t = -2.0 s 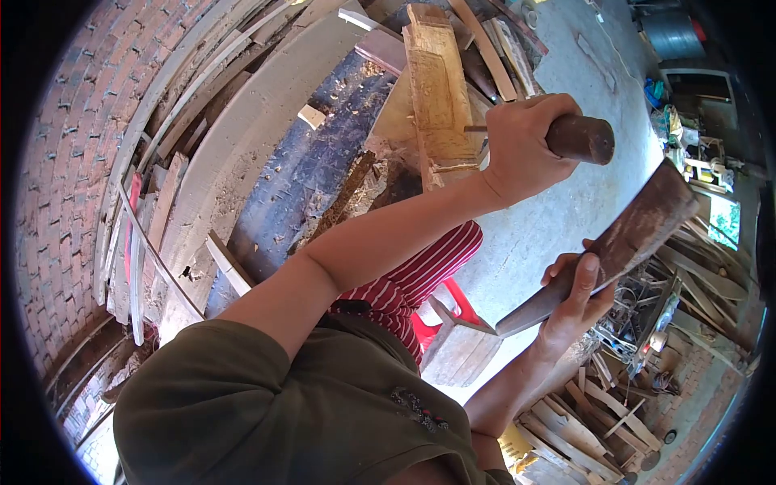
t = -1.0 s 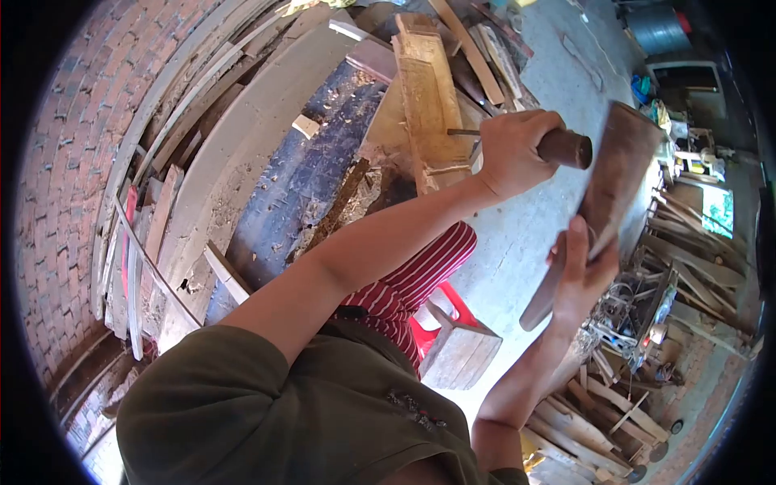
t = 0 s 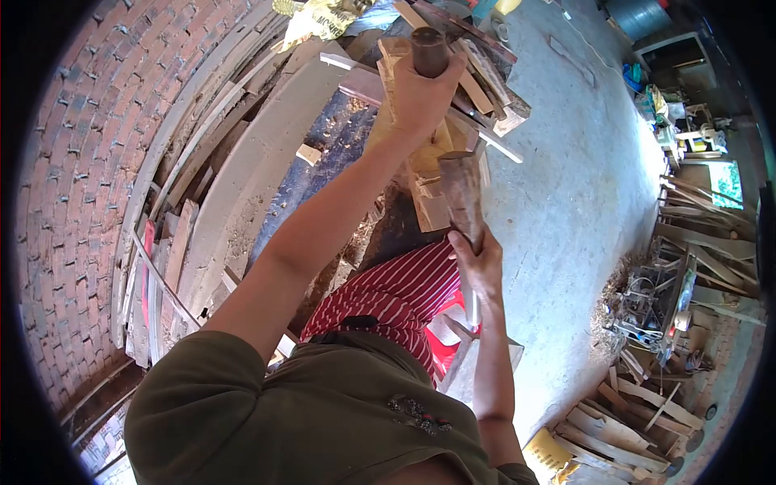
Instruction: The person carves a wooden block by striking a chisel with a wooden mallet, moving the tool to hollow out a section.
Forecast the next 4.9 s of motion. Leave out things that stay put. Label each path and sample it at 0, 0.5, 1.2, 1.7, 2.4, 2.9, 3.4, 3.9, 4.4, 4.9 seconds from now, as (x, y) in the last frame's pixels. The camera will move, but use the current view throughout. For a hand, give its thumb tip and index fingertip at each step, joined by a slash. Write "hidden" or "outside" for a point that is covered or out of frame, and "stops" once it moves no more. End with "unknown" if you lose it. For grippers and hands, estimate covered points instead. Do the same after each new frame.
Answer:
chisel with dark wooden handle: (429, 58) (401, 60) (486, 117) (491, 153) (499, 144) (486, 151) (468, 93) (515, 160) (502, 172) (491, 151)
club-shaped wooden mallet: (466, 218) (446, 228) (615, 205) (548, 180) (623, 229) (544, 181) (565, 212) (604, 227) (553, 202) (559, 211)
carved yellowish wooden block: (418, 139) (410, 145) (404, 132) stops
left hand: (460, 60)/(450, 74) (439, 61)/(429, 68) (509, 123)/(493, 102) (506, 158)/(497, 141) (519, 156)/(505, 136) (505, 155)/(494, 137) (494, 101)/(482, 90) (523, 169)/(514, 149) (510, 184)/(508, 163) (507, 161)/(496, 144)
right hand: (451, 236)/(462, 222) (429, 252)/(441, 239) (594, 209)/(590, 182) (521, 201)/(537, 196) (610, 240)/(593, 211) (522, 201)/(536, 191) (542, 224)/(548, 212) (596, 229)/(585, 206) (527, 230)/(545, 216) (534, 231)/(542, 221)

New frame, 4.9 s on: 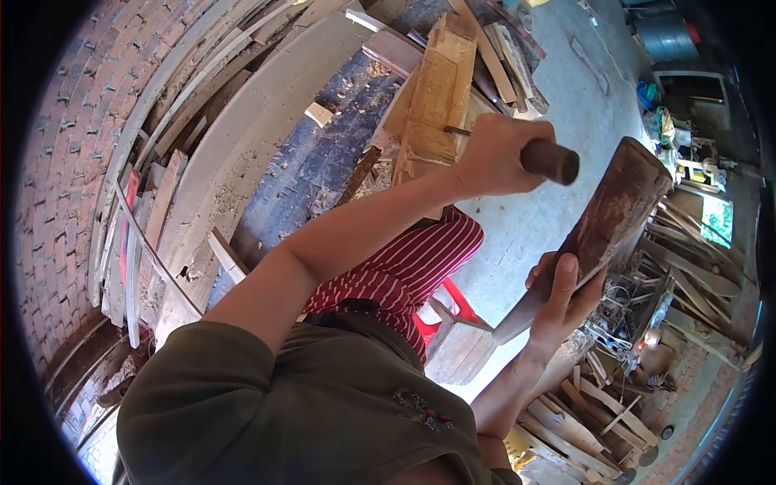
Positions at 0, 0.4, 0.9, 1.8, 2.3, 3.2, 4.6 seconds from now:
chisel with dark wooden handle: (536, 156) (534, 138) (531, 160) (539, 152) (534, 167) (490, 94) (549, 169)
club-shaped wooden mallet: (597, 236) (613, 253) (619, 239) (637, 278) (584, 213) (563, 258) (594, 257)
left hand: (549, 170)/(543, 151) (559, 153)/(545, 131) (543, 176)/(537, 155) (553, 166)/(547, 147) (543, 180)/(545, 163) (530, 113)/(515, 103) (556, 183)/(559, 161)
right hand: (574, 253)/(575, 239) (593, 268)/(591, 246) (587, 256)/(585, 234) (624, 293)/(613, 252) (556, 234)/(566, 223) (546, 270)/(545, 260) (565, 274)/(562, 255)

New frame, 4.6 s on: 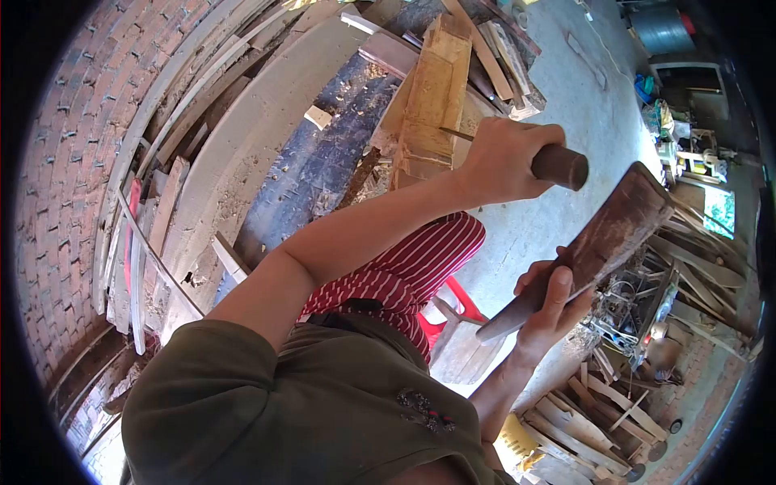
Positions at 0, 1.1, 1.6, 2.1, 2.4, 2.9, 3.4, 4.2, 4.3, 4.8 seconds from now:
chisel with dark wooden handle: (546, 162) (524, 178) (542, 187) (541, 178) (543, 170) (540, 162) (528, 169) (548, 164) (552, 165) (535, 155)
club-shaped wooden mallet: (594, 249) (606, 245) (591, 255) (620, 262) (625, 262) (650, 287) (582, 216) (620, 262) (616, 251) (609, 235)
left hand: (554, 177)/(555, 154) (530, 187)/(533, 170) (546, 197)/(555, 174) (549, 193)/(554, 165) (557, 186)/(556, 162) (553, 178)/(550, 154) (535, 182)/(538, 158) (559, 179)/(556, 154) (562, 179)/(558, 154) (544, 164)/(541, 143)
right hand: (566, 267)/(562, 248) (571, 266)/(568, 247) (567, 271)/(562, 254) (596, 277)/(587, 248) (610, 280)/(594, 247) (635, 302)/(613, 255) (558, 238)/(564, 230) (602, 274)/(592, 250) (598, 269)/(587, 243) (578, 250)/(582, 232)

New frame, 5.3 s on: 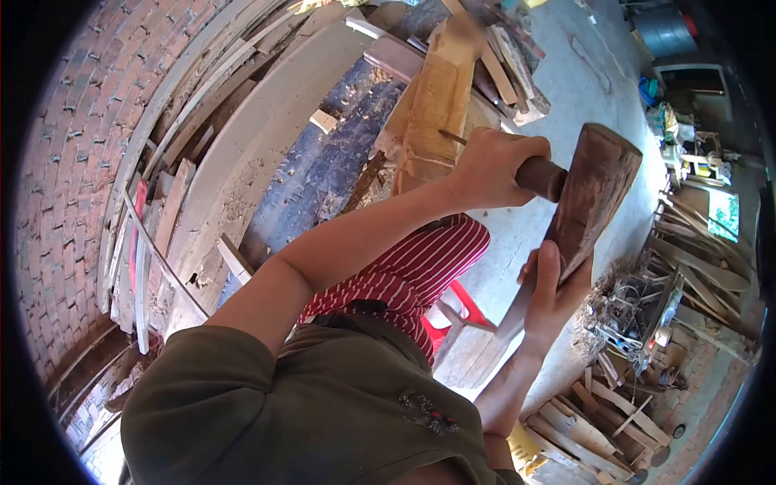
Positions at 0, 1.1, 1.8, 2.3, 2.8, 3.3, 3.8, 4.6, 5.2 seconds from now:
chisel with dark wooden handle: (530, 173) (531, 165) (448, 13) (397, 155) (389, 153) (365, 101) (538, 42) (545, 85) (564, 151)
club-shaped wooden mallet: (576, 224) (625, 259) (563, 242) (556, 277) (548, 278) (551, 275) (562, 263) (597, 219) (608, 196)
carved yellowish wooden block: (439, 113) (439, 113) (439, 113) (437, 114) (440, 122) (444, 131) (434, 137) stops
left hand: (538, 183)/(543, 160) (533, 180)/(538, 154) (496, 22)/(491, 27) (427, 170)/(400, 159) (419, 171)/(395, 174) (386, 134)/(365, 121) (586, 59)/(549, 62) (588, 106)/(560, 84) (587, 165)/(575, 141)
right hand: (545, 240)/(564, 220) (586, 265)/(588, 242) (539, 255)/(551, 251) (541, 282)/(549, 283) (535, 285)/(538, 288) (536, 279)/(541, 284) (542, 267)/(547, 265) (577, 233)/(580, 226) (584, 213)/(601, 203)

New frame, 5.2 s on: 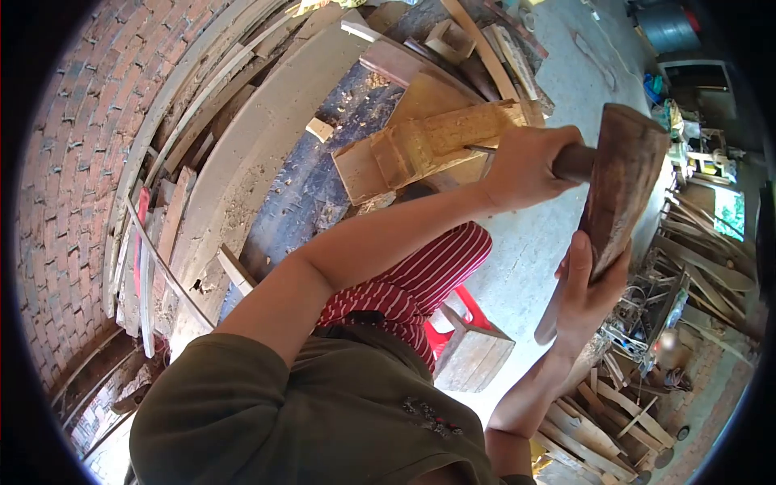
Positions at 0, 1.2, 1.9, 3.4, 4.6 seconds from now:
chisel with dark wooden handle: (565, 161) (564, 165) (559, 153) (556, 149) (557, 135)
club-shaped wooden mallet: (610, 212) (622, 203) (608, 228) (633, 193) (617, 173)
left hand: (589, 176)/(576, 151) (589, 189)/(576, 154) (581, 168)/(566, 144) (576, 159)/(566, 138) (587, 154)/(571, 131)
right hand: (583, 232)/(603, 218) (601, 228)/(600, 227) (580, 248)/(590, 242) (616, 217)/(628, 205) (599, 191)/(606, 184)

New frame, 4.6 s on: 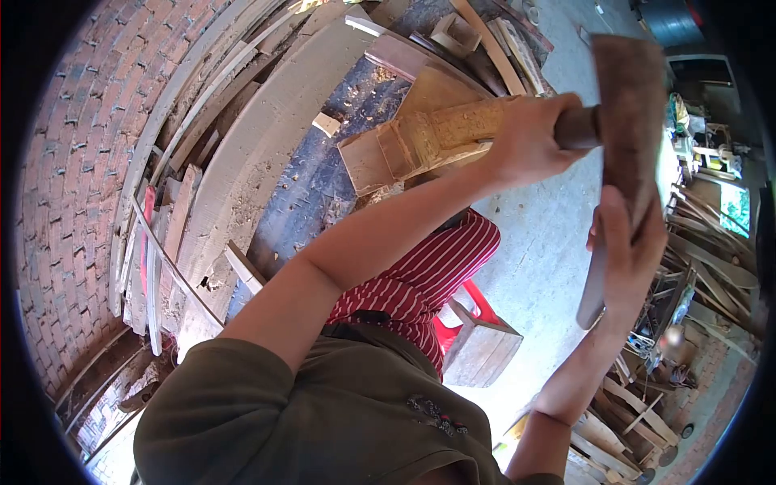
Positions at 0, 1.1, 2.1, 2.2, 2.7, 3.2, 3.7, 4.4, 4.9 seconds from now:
chisel with dark wooden handle: (567, 130) (545, 117) (558, 134) (567, 173) (539, 96) (538, 99) (554, 149) (538, 155) (518, 59)
club-shaped wooden mallet: (628, 170) (669, 267) (657, 260) (668, 263) (601, 220) (647, 247) (616, 198) (603, 213) (602, 257)
carved yellowish wooden block: (433, 141) (433, 141) (433, 141) (433, 141) (433, 141) (433, 141) (433, 141) (433, 141) (452, 140)
left hand: (597, 149)/(581, 126) (577, 139)/(558, 116) (588, 156)/(570, 130) (580, 186)/(576, 160) (575, 118)/(552, 103) (578, 127)/(558, 100) (573, 169)/(568, 135) (563, 171)/(551, 142) (566, 77)/(542, 84)
right hand: (611, 188)/(617, 180) (654, 274)/(645, 234) (630, 276)/(620, 243) (639, 275)/(630, 246) (573, 244)/(585, 228) (625, 263)/(617, 237) (602, 230)/(604, 222) (571, 233)/(588, 223) (577, 270)/(581, 256)

